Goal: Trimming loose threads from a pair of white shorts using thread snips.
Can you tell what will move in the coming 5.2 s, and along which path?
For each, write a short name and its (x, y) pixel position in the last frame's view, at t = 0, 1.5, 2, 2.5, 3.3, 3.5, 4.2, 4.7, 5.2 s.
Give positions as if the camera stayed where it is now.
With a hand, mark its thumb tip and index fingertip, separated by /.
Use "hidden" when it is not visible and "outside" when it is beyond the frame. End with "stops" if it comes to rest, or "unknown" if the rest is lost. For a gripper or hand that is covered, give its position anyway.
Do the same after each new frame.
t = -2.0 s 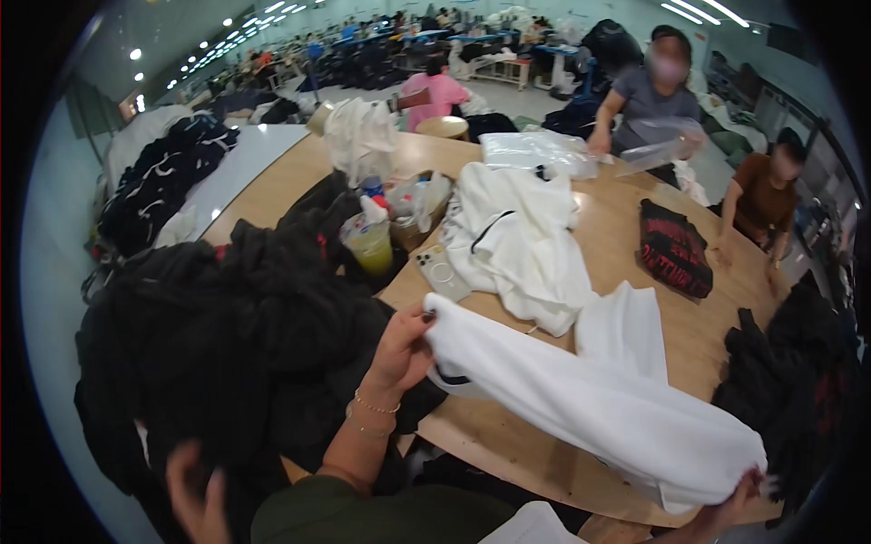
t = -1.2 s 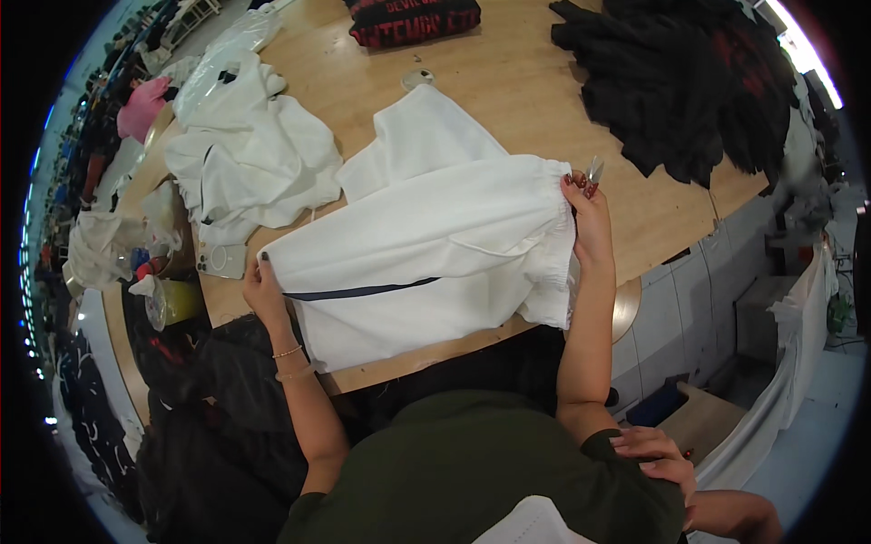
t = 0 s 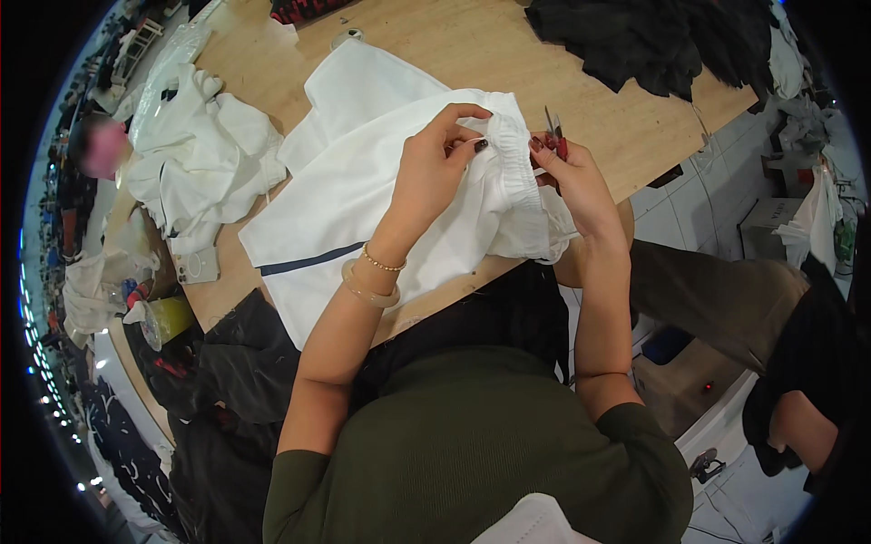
white shorts with navy stripe: (395, 204) (369, 192) (369, 195) (368, 195) (366, 189) (365, 192) (364, 193) (356, 194) (390, 200)
red-handled thread snips: (555, 136) (513, 167) (500, 166) (539, 149) (532, 140) (542, 133) (510, 168) (520, 158) (523, 161)
left hand: (475, 147)/(482, 124) (467, 138)/(461, 138) (465, 139)/(458, 138) (451, 139)/(448, 137) (457, 183)/(459, 176) (456, 180)/(456, 172) (456, 171)/(457, 157) (428, 146)/(429, 135) (419, 236)/(375, 193)
right hand: (537, 142)/(519, 143) (504, 170)/(526, 174) (492, 170)/(514, 173) (506, 145)/(522, 155) (513, 156)/(511, 160) (529, 148)/(520, 155) (505, 176)/(517, 163) (511, 160)/(520, 148) (530, 147)/(513, 138)

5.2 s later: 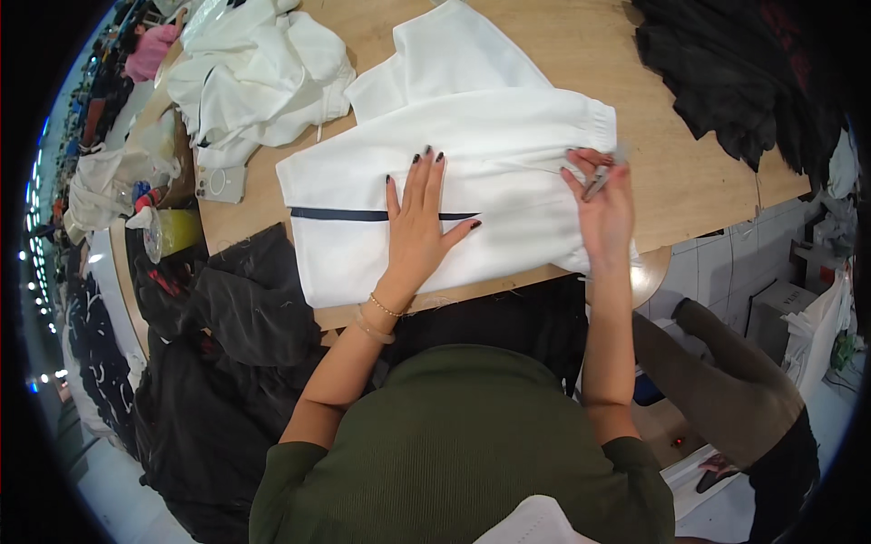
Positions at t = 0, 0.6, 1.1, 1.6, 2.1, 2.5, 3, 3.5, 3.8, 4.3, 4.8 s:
white shorts with navy stripe: (456, 170) (464, 163) (449, 173) (439, 179) (453, 189) (487, 162) (485, 163) (482, 144) (479, 144) (469, 149) (466, 139)
red-handled thread snips: (602, 177) (614, 181) (611, 178) (610, 175) (443, 113) (684, 117) (613, 215) (499, 250) (511, 241) (578, 180) (507, 178)
left hand: (472, 216)/(441, 158) (471, 226)/(484, 203) (371, 212)/(379, 186) (290, 204)/(293, 201) (390, 155)/(394, 138) (375, 191)/(374, 176) (425, 237)/(428, 210) (390, 198)/(403, 181) (390, 196)/(404, 182) (405, 185)/(423, 175) (420, 182)/(439, 181)
right hand: (613, 165)/(599, 151) (638, 175)/(615, 163) (635, 171)/(611, 159) (637, 167)/(612, 155) (423, 154)/(422, 128) (649, 126)/(656, 123) (594, 221)/(562, 196) (512, 241)/(467, 214) (520, 237)/(469, 189) (561, 186)/(563, 160) (491, 196)/(521, 173)

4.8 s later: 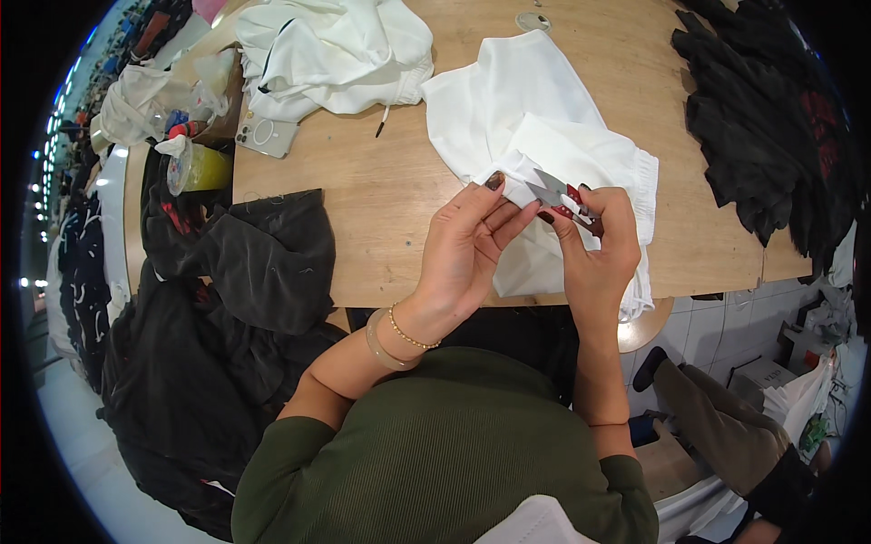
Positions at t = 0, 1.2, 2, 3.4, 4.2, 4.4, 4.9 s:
red-handled thread snips: (568, 200) (573, 207) (594, 209) (583, 203) (582, 213) (616, 198) (625, 152)
left hand: (493, 183)/(510, 187) (485, 181)/(510, 177) (493, 176)/(526, 177) (504, 178)/(534, 184) (504, 185)/(504, 167) (497, 150)/(484, 136) (523, 200)/(536, 203)
right hand: (550, 213)/(581, 199) (557, 214)/(584, 211) (561, 200)/(591, 179) (571, 211)/(597, 200) (565, 212)/(575, 193) (591, 198)/(579, 202) (601, 160)/(590, 159)

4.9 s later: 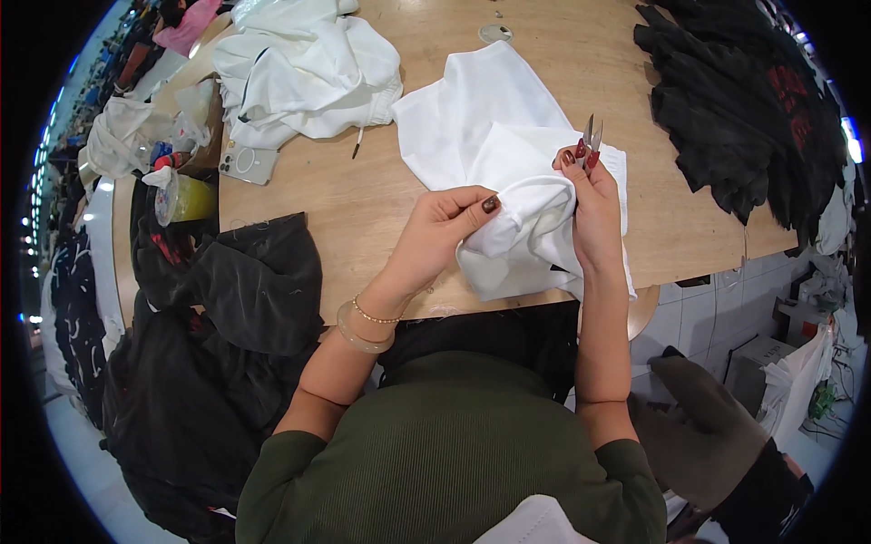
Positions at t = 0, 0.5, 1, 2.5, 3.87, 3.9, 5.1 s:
white shorts with navy stripe: (517, 166) (519, 164) (515, 163) (518, 159) (522, 177) (520, 178) (541, 103)
red-handled thread snips: (588, 148) (556, 227) (576, 210) (579, 204) (684, 221) (678, 224) (707, 220)
left hand: (492, 205)/(506, 207) (497, 195)/(512, 208) (498, 189)/(512, 211) (491, 173)/(490, 171) (563, 347)/(592, 310) (560, 351)/(588, 318) outside
right hand: (566, 158)/(555, 159) (531, 216)/(532, 201) (538, 195)/(541, 186) (558, 205)/(580, 203) (668, 206)/(660, 202) (661, 213)/(653, 211) (673, 233)/(655, 207)

